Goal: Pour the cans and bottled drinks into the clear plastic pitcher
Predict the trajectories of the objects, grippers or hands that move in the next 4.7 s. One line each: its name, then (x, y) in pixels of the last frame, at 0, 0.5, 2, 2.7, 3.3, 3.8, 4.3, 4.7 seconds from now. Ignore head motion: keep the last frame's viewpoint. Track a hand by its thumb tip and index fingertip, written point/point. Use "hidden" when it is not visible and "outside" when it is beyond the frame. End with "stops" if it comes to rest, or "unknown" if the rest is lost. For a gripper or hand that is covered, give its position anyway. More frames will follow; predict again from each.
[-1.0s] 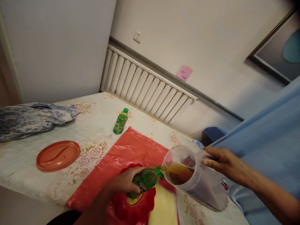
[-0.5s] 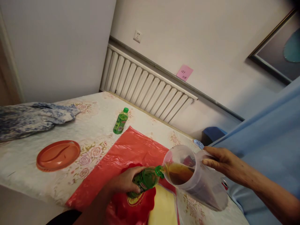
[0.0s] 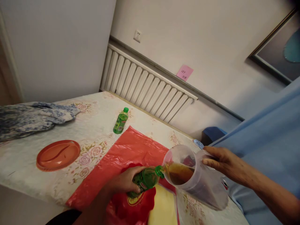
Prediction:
clear plastic pitcher: (196, 178) (196, 177) (196, 177) (195, 176) (194, 176) (189, 177) (170, 150) (163, 140)

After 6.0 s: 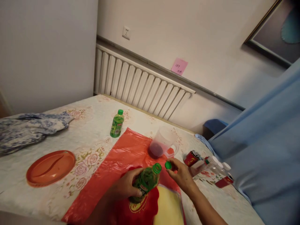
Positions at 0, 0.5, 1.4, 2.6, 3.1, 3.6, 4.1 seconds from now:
green plastic bottle: (146, 182) (146, 183) (146, 185) (145, 182) (147, 183) (166, 190) (192, 177)
green bottle cap: (168, 165) (163, 166) (158, 171) (160, 167) (167, 170) (204, 184) (200, 158)
left hand: (138, 198)/(150, 170) (139, 199)/(152, 175) (140, 200)/(152, 178) (141, 195)/(152, 171) (146, 194)/(151, 171) (168, 205)/(170, 178) (202, 188)/(193, 166)
right hand: (168, 170)/(165, 166) (160, 172)/(156, 165) (159, 173)/(155, 171) (156, 169)/(158, 162) (159, 172)/(165, 173) (196, 188)/(199, 188) (221, 196)/(213, 190)

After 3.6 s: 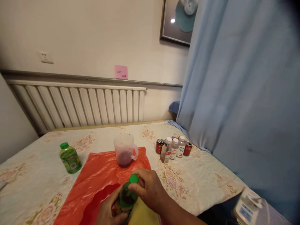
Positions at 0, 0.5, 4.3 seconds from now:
green plastic bottle: (127, 199) (147, 171) (153, 146)
green bottle cap: (134, 179) (149, 152) (154, 135)
left hand: (126, 213)/(128, 185) (152, 177)/(147, 161) unknown
right hand: (129, 187)/(132, 185) (176, 170)/(172, 169) (181, 184)/(179, 182)

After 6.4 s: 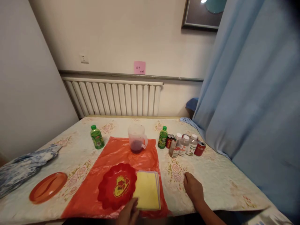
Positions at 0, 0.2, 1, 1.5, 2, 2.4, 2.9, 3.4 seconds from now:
left hand: (138, 208)/(140, 197) (147, 200)/(150, 190) (151, 186)/(152, 175) stops

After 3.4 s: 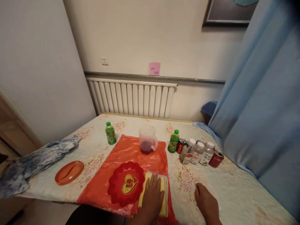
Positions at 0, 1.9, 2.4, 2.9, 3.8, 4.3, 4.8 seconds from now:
green plastic bottle: (111, 134) hidden (113, 139) (127, 166) (144, 198) (143, 201) (141, 204)
green bottle cap: (108, 124) hidden (105, 125) (131, 153) (161, 182) (156, 186) (154, 187)

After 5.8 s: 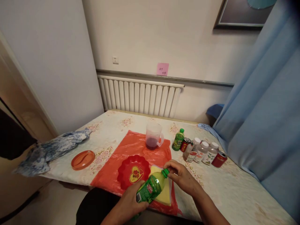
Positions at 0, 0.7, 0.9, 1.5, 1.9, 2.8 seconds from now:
green plastic bottle: (150, 189) (150, 190) (150, 190) (149, 188) (146, 183) (131, 161)
green bottle cap: (165, 173) (165, 172) (165, 172) (166, 169) (166, 166) (157, 157)
left hand: (144, 205)/(149, 185) (143, 206)/(147, 185) (143, 206)/(148, 186) (143, 205)/(147, 182) (142, 199)/(144, 177) (133, 166)/(131, 155)
right hand: (168, 174)/(164, 171) (166, 173)/(163, 173) (166, 174)/(163, 170) (167, 173)/(166, 166) (168, 169)/(166, 162) (161, 160)/(162, 161)

